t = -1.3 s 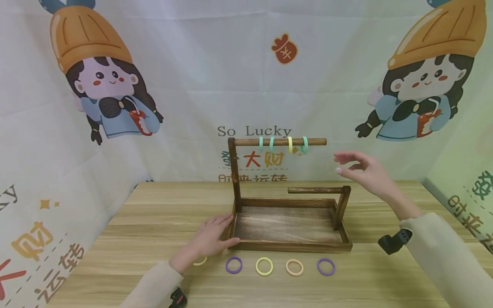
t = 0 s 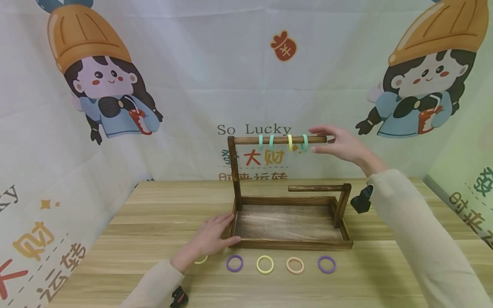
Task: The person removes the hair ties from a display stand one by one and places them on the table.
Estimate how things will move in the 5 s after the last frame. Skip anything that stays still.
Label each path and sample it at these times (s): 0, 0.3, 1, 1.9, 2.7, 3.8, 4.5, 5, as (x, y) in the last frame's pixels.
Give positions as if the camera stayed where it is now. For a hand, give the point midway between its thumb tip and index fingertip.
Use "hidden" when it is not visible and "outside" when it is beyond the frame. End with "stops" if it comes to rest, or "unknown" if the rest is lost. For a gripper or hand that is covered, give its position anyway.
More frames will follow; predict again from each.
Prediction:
mint green hair tie: (305, 142) (305, 142) (305, 142) (311, 140) (323, 140) (338, 145) (342, 150) (346, 156)
right hand: (299, 140) (295, 141) (291, 143) (298, 142) (308, 142) (323, 146) (326, 150) (327, 156)

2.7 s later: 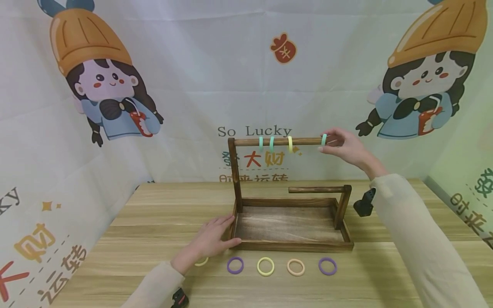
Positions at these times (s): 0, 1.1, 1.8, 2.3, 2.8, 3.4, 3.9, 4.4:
mint green hair tie: (324, 141) (338, 146) (342, 151) (346, 157) (346, 164) (346, 176) (348, 189) (348, 204)
right hand: (309, 144) (323, 147) (326, 152) (327, 158) (328, 165) (327, 176) (329, 188) (329, 202)

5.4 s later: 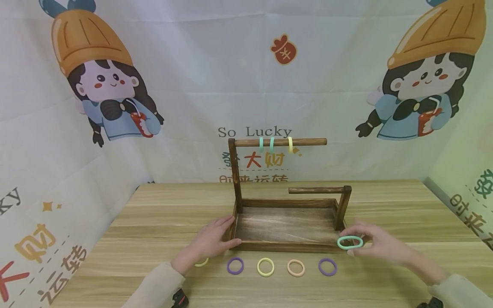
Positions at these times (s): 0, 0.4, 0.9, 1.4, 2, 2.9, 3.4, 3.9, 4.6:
mint green hair tie: (350, 242) (353, 253) (358, 260) (358, 263) stops
right hand: (332, 238) (335, 248) (339, 256) (339, 259) (339, 253) (343, 203) (343, 179) (334, 159) (318, 138)

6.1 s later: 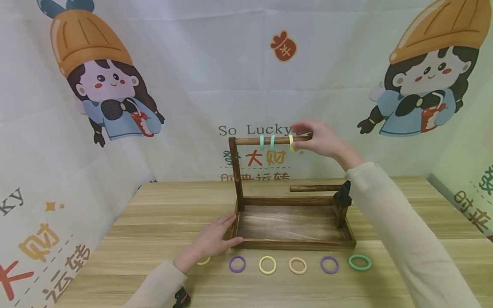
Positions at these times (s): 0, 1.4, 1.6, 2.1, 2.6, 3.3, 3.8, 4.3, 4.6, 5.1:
yellow hair tie: (291, 143) (292, 142) (295, 142) (304, 141) (313, 138) (317, 138) (320, 139) (324, 137) (329, 136) (336, 138)
right hand: (282, 138) (280, 146) (281, 146) (290, 145) (297, 142) (301, 142) (303, 142) (307, 140) (312, 138) (319, 138)

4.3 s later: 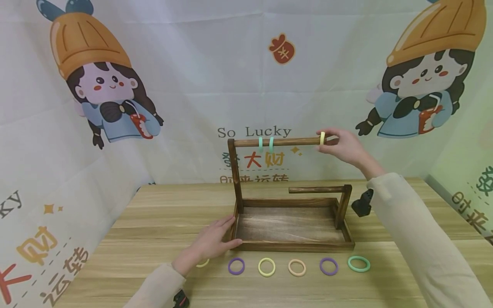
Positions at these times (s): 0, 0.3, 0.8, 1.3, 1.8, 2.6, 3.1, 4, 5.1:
yellow hair tie: (322, 139) (327, 138) (334, 139) (341, 142) (345, 149) (353, 164) (360, 176) (371, 202) (378, 239)
right hand: (306, 141) (311, 140) (317, 140) (324, 142) (328, 148) (336, 161) (343, 172) (353, 197) (360, 231)

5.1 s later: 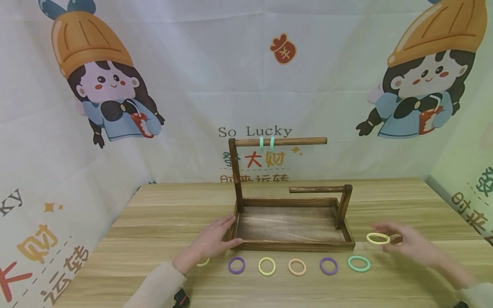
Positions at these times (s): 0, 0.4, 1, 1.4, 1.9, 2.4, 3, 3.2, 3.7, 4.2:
yellow hair tie: (378, 239) (383, 250) (387, 256) stops
right hand: (360, 231) (363, 241) (366, 247) (367, 248) (365, 225) (361, 192) (355, 165) (351, 156) (337, 140) (323, 133)

